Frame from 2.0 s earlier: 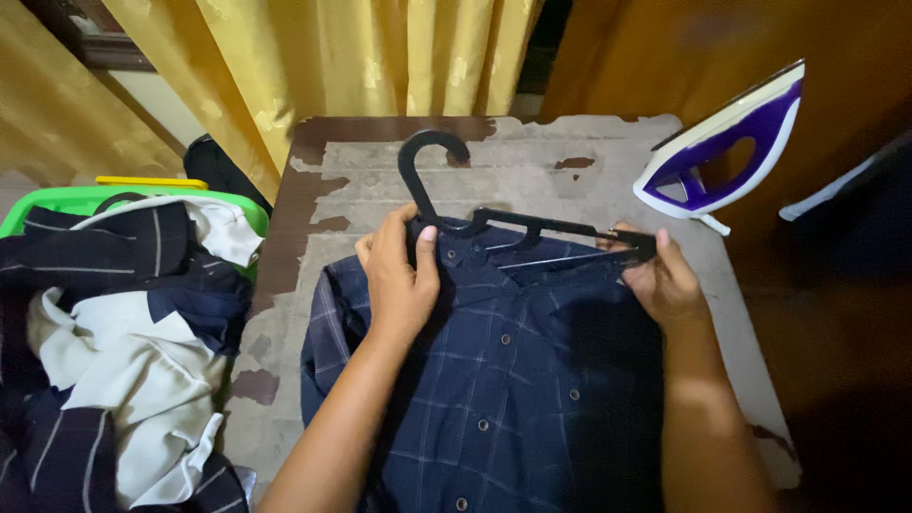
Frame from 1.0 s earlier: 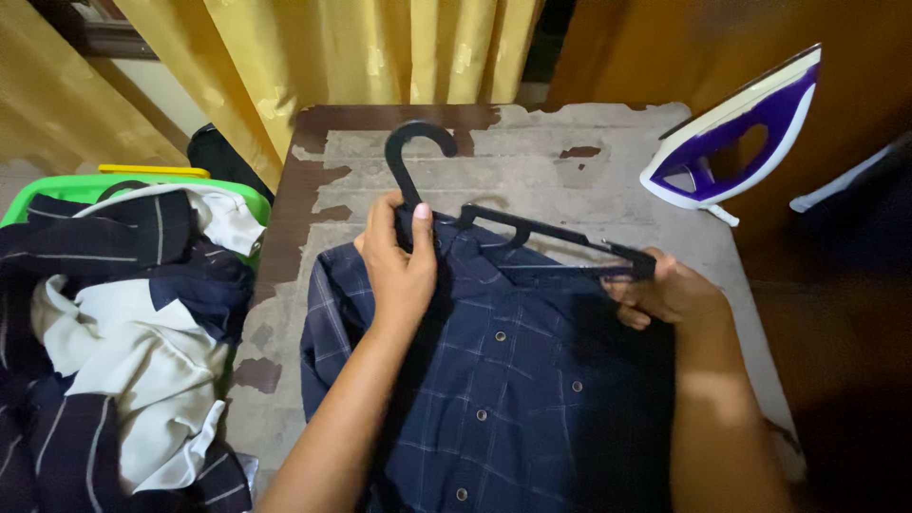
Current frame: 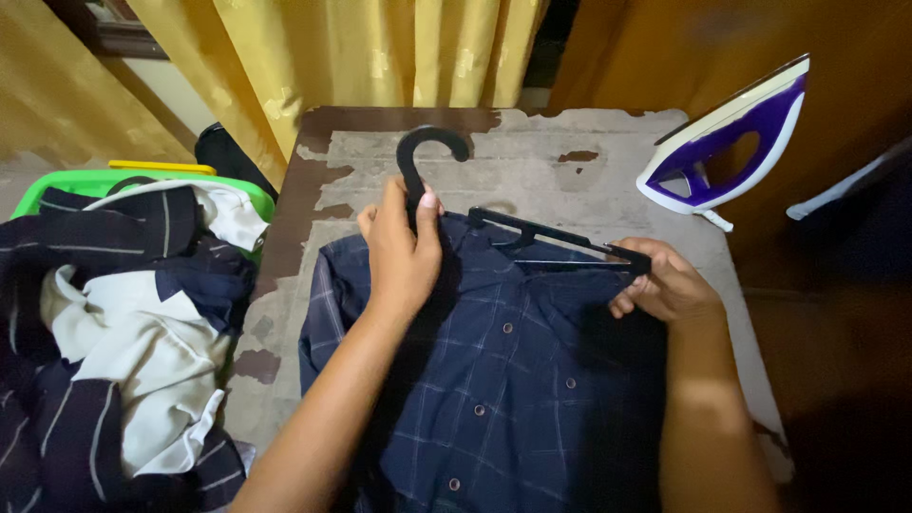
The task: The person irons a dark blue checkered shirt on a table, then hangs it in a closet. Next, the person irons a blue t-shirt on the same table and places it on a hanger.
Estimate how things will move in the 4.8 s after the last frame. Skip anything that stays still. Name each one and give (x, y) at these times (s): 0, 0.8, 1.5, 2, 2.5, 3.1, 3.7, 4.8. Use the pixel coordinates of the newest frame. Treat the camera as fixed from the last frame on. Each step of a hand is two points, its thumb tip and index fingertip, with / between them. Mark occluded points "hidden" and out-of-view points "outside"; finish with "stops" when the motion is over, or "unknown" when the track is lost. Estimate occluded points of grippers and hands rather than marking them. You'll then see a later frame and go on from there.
dark blue checkered shirt: (482, 373) (484, 367) (491, 368) (490, 372) (490, 373) (488, 376) (493, 379) (494, 398)
black plastic hanger: (447, 218) (447, 210) (453, 213) (454, 210) (457, 212) (461, 222) (461, 220) (537, 268)
left hand: (430, 195)/(429, 192) (426, 182)/(423, 177) (436, 184)/(431, 178) (435, 179)/(432, 179) (437, 182)/(433, 181) (446, 190)/(447, 199) (445, 186)/(447, 192) (472, 245)/(486, 219)
right hand: (664, 256)/(626, 278) (627, 287)/(644, 295) (598, 277)/(654, 276) (669, 275)/(626, 284) (758, 284)/(672, 302) (707, 239)/(654, 297) (663, 244)/(655, 300) (585, 188)/(581, 219)

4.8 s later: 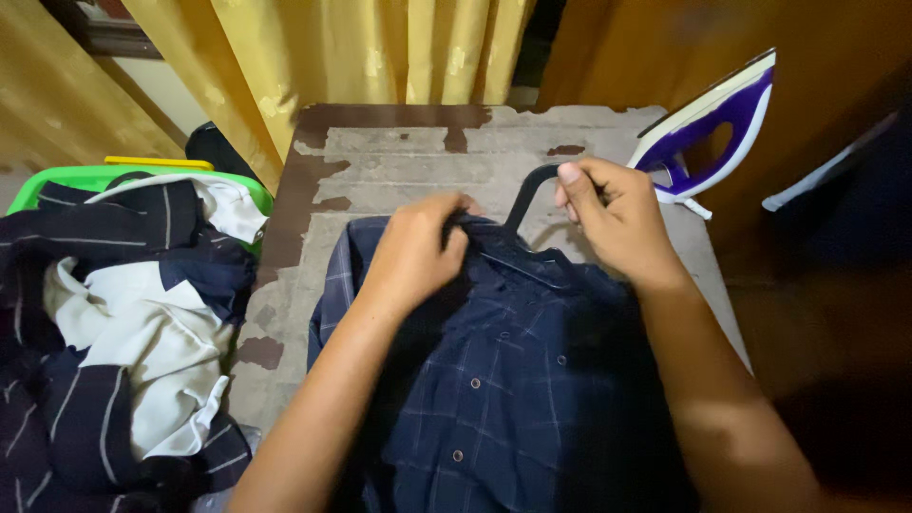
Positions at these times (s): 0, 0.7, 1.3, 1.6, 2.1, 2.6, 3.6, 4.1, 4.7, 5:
dark blue checkered shirt: (482, 370) (479, 363) (487, 356) (488, 361) (482, 357) (486, 347) (635, 377) (768, 396) outside outside
black plastic hanger: (520, 248) (520, 226) (514, 217) (517, 222) (511, 218) (545, 194) (888, 214) outside outside outside
left hand: (459, 227)/(473, 203) (477, 212)/(476, 214) (491, 233)/(495, 213) (494, 232)/(493, 214) (494, 214)/(494, 193) (449, 195)/(451, 181) (668, 192)/(676, 170) (861, 208)/(879, 184) outside outside
right hand: (563, 172)/(560, 202) (546, 152)/(554, 145) (552, 234)/(545, 231) (558, 241)/(564, 243) (519, 233)/(532, 224) (561, 202)/(579, 201) outside outside outside outside

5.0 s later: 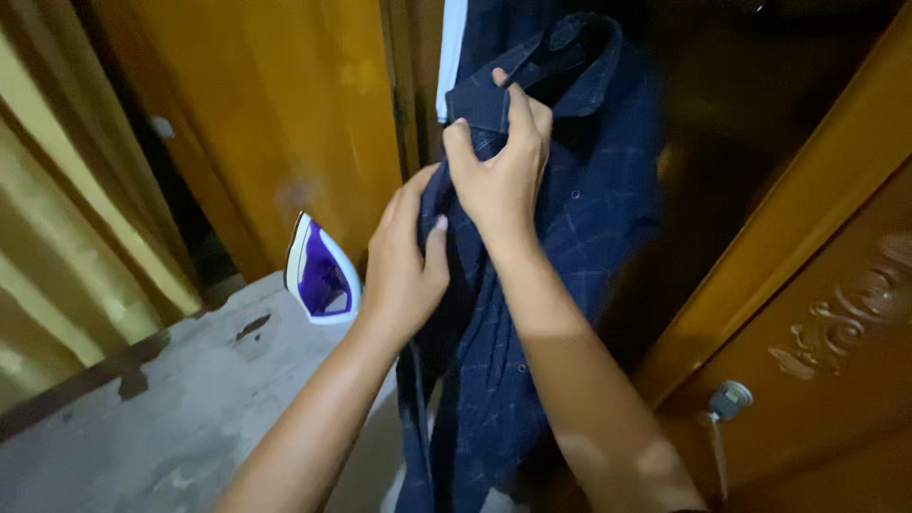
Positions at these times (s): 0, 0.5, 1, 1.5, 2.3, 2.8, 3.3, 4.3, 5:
dark blue checkered shirt: (520, 271) (494, 267) (514, 213) (545, 166) (527, 164) (521, 138) (516, 153) stops
left hand: (439, 222)/(434, 171) (446, 232)/(440, 176) (468, 259)/(455, 199) (491, 240)/(508, 237) (438, 184)/(471, 169) (412, 216)/(446, 212) (415, 228)/(450, 224) (326, 418)/(342, 407) outside
right hand: (460, 124)/(500, 74) (469, 106)/(496, 70) (490, 51)/(522, 22) outside outside outside outside (335, 386)/(336, 383) outside

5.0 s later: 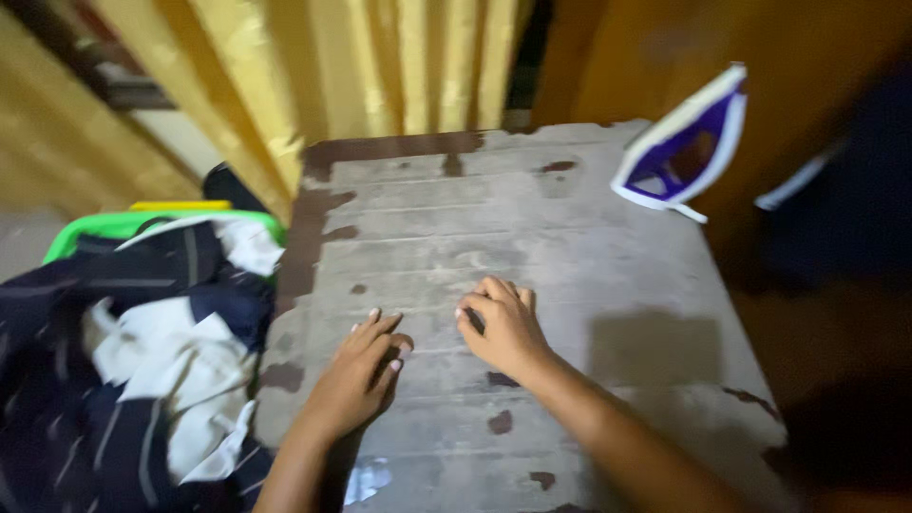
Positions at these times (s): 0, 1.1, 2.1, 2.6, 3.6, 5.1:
blue printed t-shirt: (228, 311) (217, 307) (274, 269) (274, 304) (267, 295) (289, 291)
cream white garment: (182, 373) (182, 373) (182, 373) (182, 373) (174, 348) (154, 352)
left hand: (397, 364)/(404, 348) (228, 350)/(180, 328) (206, 347)/(198, 336) (231, 345)/(195, 329) (156, 346)/(125, 328) (261, 310)/(245, 293)
right hand: (460, 316)/(464, 312) (241, 317)/(237, 302) (308, 231)/(307, 231) (288, 311)/(296, 277) (180, 349)/(162, 315) (340, 281)/(357, 275)

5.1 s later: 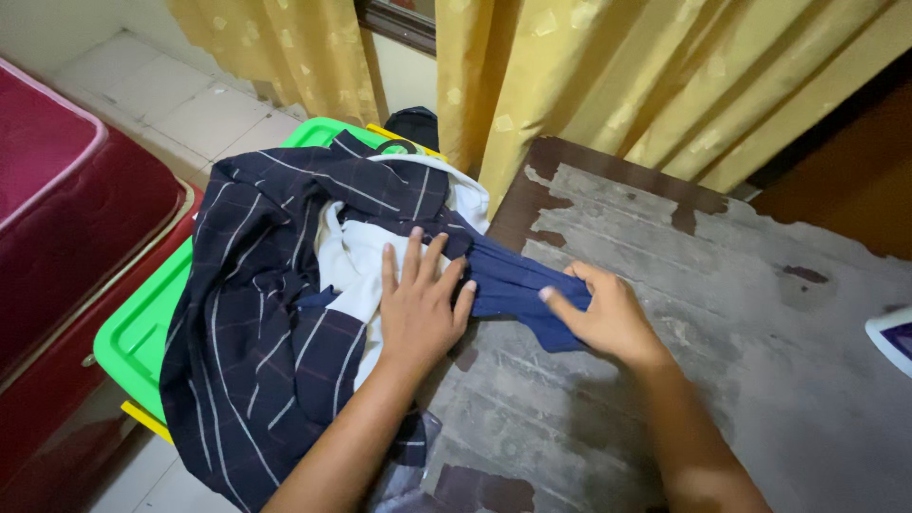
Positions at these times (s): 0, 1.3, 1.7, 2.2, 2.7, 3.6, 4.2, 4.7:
blue printed t-shirt: (520, 288) (537, 286) (503, 301) (492, 306) (497, 298) (508, 300) (516, 304) (516, 287)
pale green hanger: hidden hidden hidden hidden (474, 184) (468, 197) (469, 198) (493, 193)
cream white garment: (368, 278) (381, 296) (379, 296) (376, 292) (367, 288) (391, 313) (398, 313) (393, 325)
black garment with white stripes: (256, 306) (256, 306) (256, 306) (256, 306) (256, 306) (256, 306) (256, 306) (248, 327)
left hand: (472, 285)/(462, 261) (406, 294)/(439, 246) (416, 289)/(441, 246) (416, 299)/(441, 254) (408, 291)/(424, 245) (429, 252)/(431, 238) (443, 226)/(436, 218) (431, 237)/(414, 231)
right hand: (550, 293)/(564, 293) (616, 268)/(630, 271) (511, 265)/(526, 256) (476, 242)/(486, 234) (503, 238)/(513, 238) (512, 233)/(522, 236) (524, 238)/(537, 233) (554, 233)/(559, 233)

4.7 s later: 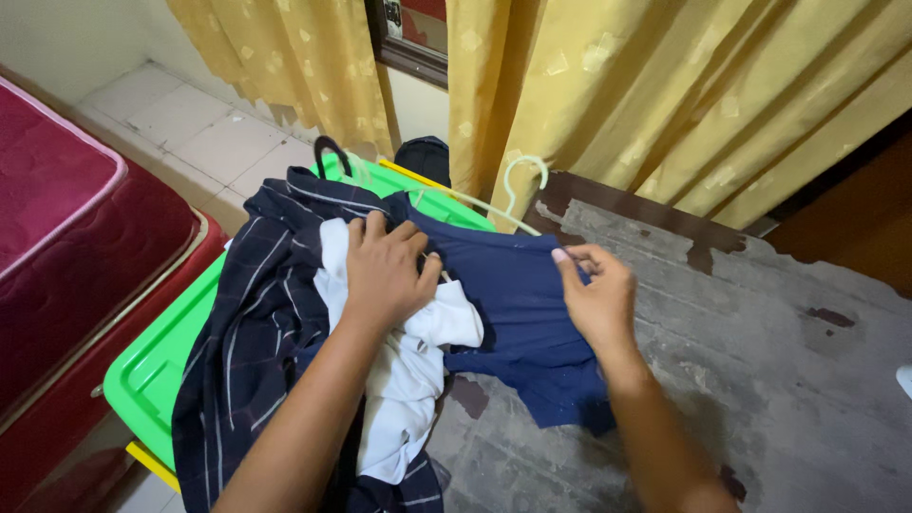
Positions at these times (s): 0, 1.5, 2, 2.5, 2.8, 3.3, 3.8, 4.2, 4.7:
blue printed t-shirt: (520, 306) (597, 271) (672, 286) (747, 288) (793, 285) outside outside outside (842, 488)
pale green hanger: (499, 214) (674, 157) (828, 164) outside outside outside outside outside (792, 430)
cream white garment: (399, 342) (419, 304) (400, 328) (412, 335) (413, 339) (416, 340) (427, 335) (483, 347) (483, 347)
black garment with white stripes: (259, 342) (312, 358) (310, 390) (336, 398) (338, 406) (416, 390) stops
left hand: (437, 256)/(421, 250) (503, 332)/(485, 240) (493, 336)/(489, 308) (492, 380)/(496, 331) (504, 387)/(499, 323) (499, 384)/(503, 319) (511, 379)/(497, 318) (622, 422)/(625, 338) (764, 420)/(763, 409)
right hand: (558, 253)/(564, 254) (729, 245)/(736, 246) (899, 278)/(903, 286) outside outside outside outside outside outside

